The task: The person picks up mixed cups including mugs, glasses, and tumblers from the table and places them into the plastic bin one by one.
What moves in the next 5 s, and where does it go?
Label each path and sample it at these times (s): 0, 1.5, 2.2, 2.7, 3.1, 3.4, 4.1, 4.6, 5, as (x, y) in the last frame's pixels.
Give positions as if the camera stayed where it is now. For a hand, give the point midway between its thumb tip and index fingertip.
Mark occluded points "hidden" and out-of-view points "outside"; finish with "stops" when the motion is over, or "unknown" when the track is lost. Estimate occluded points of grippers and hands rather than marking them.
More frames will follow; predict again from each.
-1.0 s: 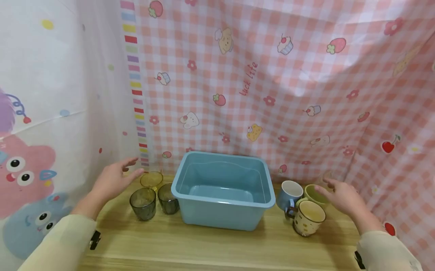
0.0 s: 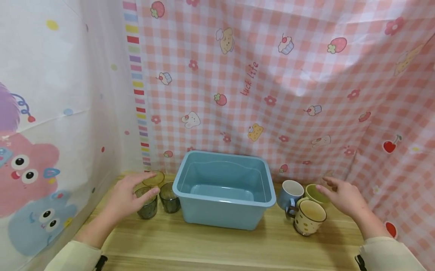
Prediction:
cream mug with brown bear pattern: (309, 218) (309, 218) (311, 217) (311, 217) (311, 216) (312, 214) (313, 216) (316, 219) (318, 221)
left hand: (160, 180) (178, 193) stops
right hand: (314, 179) (291, 201) (283, 208) (279, 207) (280, 211) (283, 216) (298, 224) (317, 222) (323, 232)

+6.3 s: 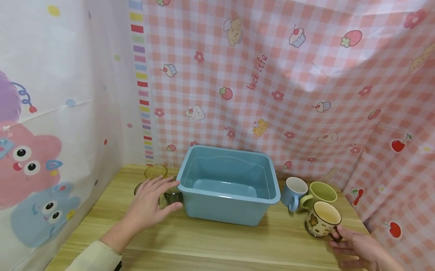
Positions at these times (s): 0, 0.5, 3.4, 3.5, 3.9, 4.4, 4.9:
cream mug with brown bear pattern: (323, 219) (323, 220) hidden (345, 210) (344, 203) (343, 195) (332, 180)

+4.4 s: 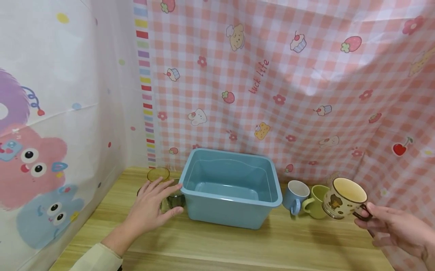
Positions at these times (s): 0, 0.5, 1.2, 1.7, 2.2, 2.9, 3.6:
cream mug with brown bear pattern: (345, 198) (334, 183) (310, 162) (289, 155) (268, 153) (244, 159) (222, 170)
right hand: (353, 205) (343, 191) (319, 170) (298, 162) (277, 158) (255, 161) (234, 170)

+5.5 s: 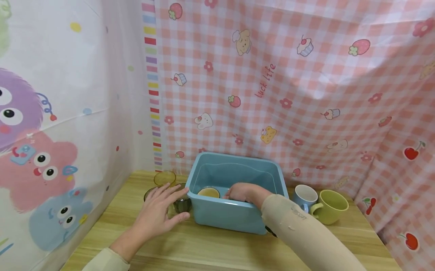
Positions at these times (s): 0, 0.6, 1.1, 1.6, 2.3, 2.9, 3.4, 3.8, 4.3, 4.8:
right hand: (222, 197) (218, 201) (218, 200) (219, 197) (233, 170) (246, 160) (259, 154) (279, 154) (310, 161) (324, 165)

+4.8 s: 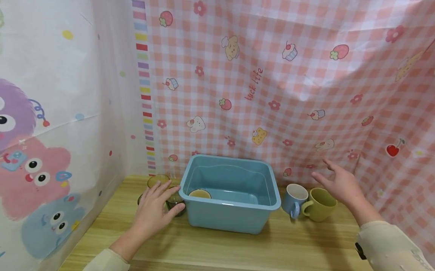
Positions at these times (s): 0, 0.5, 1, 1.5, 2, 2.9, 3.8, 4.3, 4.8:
right hand: (312, 164) (320, 170) (318, 188) (317, 193) (316, 193) (321, 198) (331, 203) (339, 209) (344, 215)

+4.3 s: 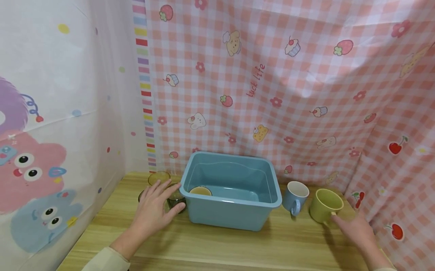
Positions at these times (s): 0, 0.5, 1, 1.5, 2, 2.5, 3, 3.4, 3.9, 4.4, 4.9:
olive green mug: (326, 205) (329, 207) (329, 208) (330, 208) (330, 208) (330, 208) (330, 208) (329, 208) (331, 205) (339, 199) (341, 196)
right hand: (340, 207) (345, 213) (339, 219) (336, 219) (335, 219) (335, 217) (337, 215) (337, 214) (340, 212) (350, 208) (352, 205)

